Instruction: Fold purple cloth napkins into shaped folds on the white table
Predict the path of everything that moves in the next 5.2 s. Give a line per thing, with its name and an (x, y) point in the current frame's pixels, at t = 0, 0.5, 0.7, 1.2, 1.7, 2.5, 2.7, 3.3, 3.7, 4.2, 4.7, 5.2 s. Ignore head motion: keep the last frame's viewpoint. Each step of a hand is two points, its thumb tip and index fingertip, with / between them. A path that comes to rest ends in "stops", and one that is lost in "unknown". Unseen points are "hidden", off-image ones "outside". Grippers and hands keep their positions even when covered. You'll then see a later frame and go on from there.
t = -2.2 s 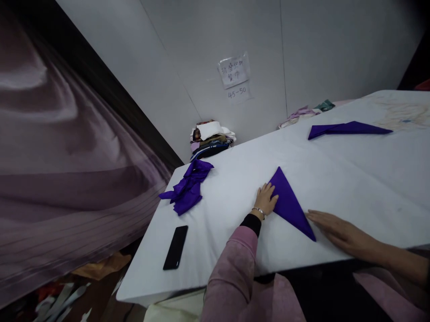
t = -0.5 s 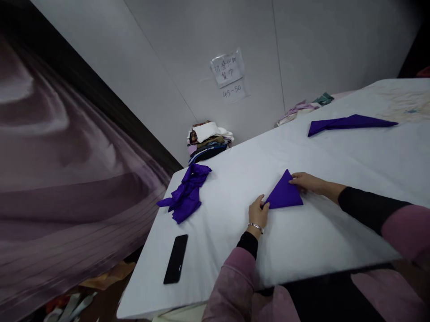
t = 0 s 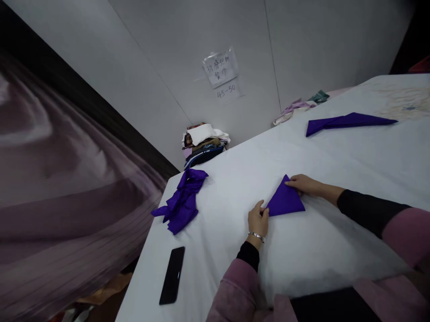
left hand: (267, 210)/(265, 200) (264, 209)/(261, 201) (263, 210)/(261, 202) (263, 210)/(261, 202) (261, 209)/(260, 203) (257, 213)/(258, 204) (253, 210)/(255, 202) (250, 214)/(252, 201) (250, 212)/(253, 201) (311, 223)/(295, 203) (310, 226)/(297, 203) (311, 227)/(298, 202)
right hand: (283, 183)/(291, 187) (285, 182)/(292, 185) (287, 182)/(292, 186) (286, 182)/(294, 186) (287, 181)/(293, 185) (288, 180)/(286, 179) (292, 186)/(292, 185) (298, 187)/(298, 188) (298, 187)/(298, 188) (296, 187)/(298, 188) (288, 202)/(280, 192) (278, 215)/(267, 200)

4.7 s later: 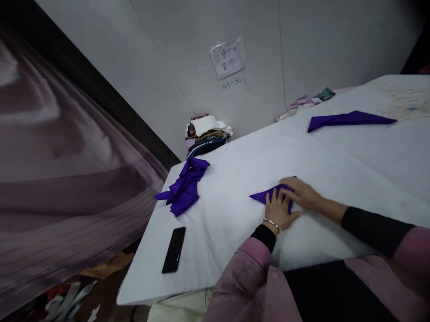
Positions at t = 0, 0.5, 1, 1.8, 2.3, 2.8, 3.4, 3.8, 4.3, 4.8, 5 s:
left hand: (302, 213)/(292, 193) (303, 213)/(293, 191) (305, 214)/(291, 192) (303, 217)/(291, 192) (250, 200)/(250, 194) (253, 199)/(254, 197) (250, 201)/(255, 200) (249, 201)/(255, 199) (252, 199)/(254, 201) (248, 202)/(253, 201) (245, 201)/(251, 198)
right hand: (284, 190)/(277, 182) (274, 201)/(264, 188) (278, 190)/(269, 181) (273, 196)/(267, 184) (270, 202)/(266, 187) (270, 202)/(266, 186) (270, 202)/(265, 187) (270, 203)/(266, 190) stops

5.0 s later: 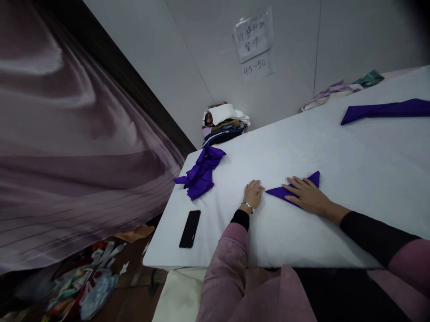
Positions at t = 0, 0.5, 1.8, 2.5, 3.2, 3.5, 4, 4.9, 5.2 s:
purple cloth napkin: (298, 189) (298, 190) (297, 190) (299, 191) (306, 196) (307, 197) stops
left hand: (260, 193)/(266, 190) (297, 207)/(287, 187) (308, 203)/(288, 185) (309, 204)/(288, 186) (293, 193)/(291, 193) (295, 196)/(294, 195) (296, 196)/(294, 196) (303, 202)/(312, 187) (303, 203)/(312, 187)
right hand: (286, 198)/(281, 186) (287, 198)/(283, 186) (290, 192)/(284, 180) (307, 170)/(301, 164) (310, 177)/(317, 184) (303, 174)/(311, 180) (302, 173)/(312, 179) (302, 178)/(308, 181) (303, 176)/(308, 179)

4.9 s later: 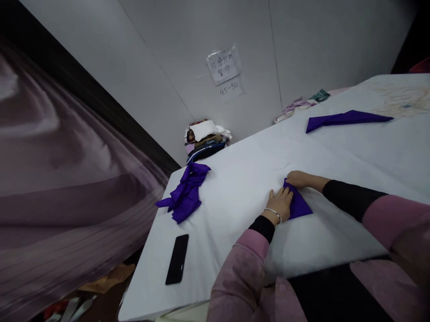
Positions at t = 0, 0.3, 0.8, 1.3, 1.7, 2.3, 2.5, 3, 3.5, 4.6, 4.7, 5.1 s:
left hand: (289, 207)/(294, 192) (288, 208)/(294, 192) (298, 200)/(294, 192) (299, 201)/(293, 188) (299, 200)/(294, 188) (299, 199)/(295, 187) (299, 200)/(294, 187) (298, 201)/(295, 188) (299, 200)/(295, 188) (297, 199)/(294, 187) (296, 198)/(294, 186) (294, 197)/(294, 185)
right hand: (285, 184)/(289, 186) (285, 182)/(290, 184) (286, 179)/(291, 182) (283, 180)/(296, 186) (281, 179)/(295, 186) (285, 179)/(291, 179) (285, 179)/(291, 180) (287, 176)/(290, 175) (285, 179)/(285, 171) (292, 177)/(288, 170) (293, 193)/(289, 181) (299, 221)/(292, 201)

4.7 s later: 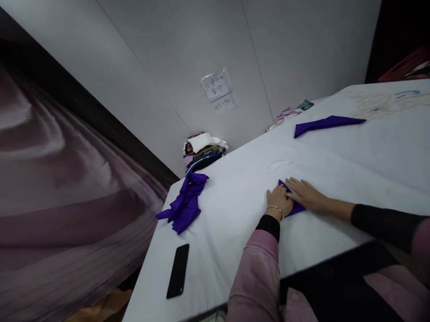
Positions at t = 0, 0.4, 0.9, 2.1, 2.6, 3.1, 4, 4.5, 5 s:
right hand: (287, 193)/(283, 183) (295, 221)/(288, 201) (290, 203)/(286, 187) (280, 192)/(275, 181) (278, 190)/(275, 183) (282, 187)/(276, 180) (282, 189)/(275, 184) (285, 193)/(278, 181) (295, 226)/(288, 202)

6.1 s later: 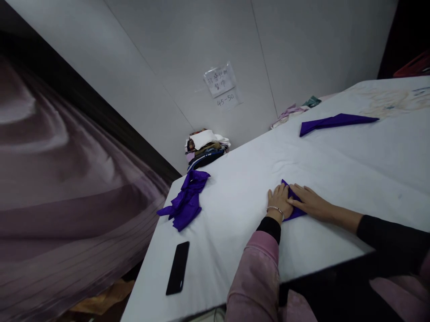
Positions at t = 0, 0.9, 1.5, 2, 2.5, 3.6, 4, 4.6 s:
left hand: (293, 197)/(290, 185) (293, 197)/(290, 185) (294, 197)/(290, 183) (295, 197)/(291, 184) (295, 199)/(290, 184) (280, 229)/(262, 213) (300, 224)/(278, 204) (288, 237)/(268, 217)
right hand: (288, 201)/(283, 186) (288, 201)/(283, 187) (284, 192)/(277, 185) (282, 189)/(276, 181) (279, 194)/(274, 183) (278, 199)/(274, 186) stops

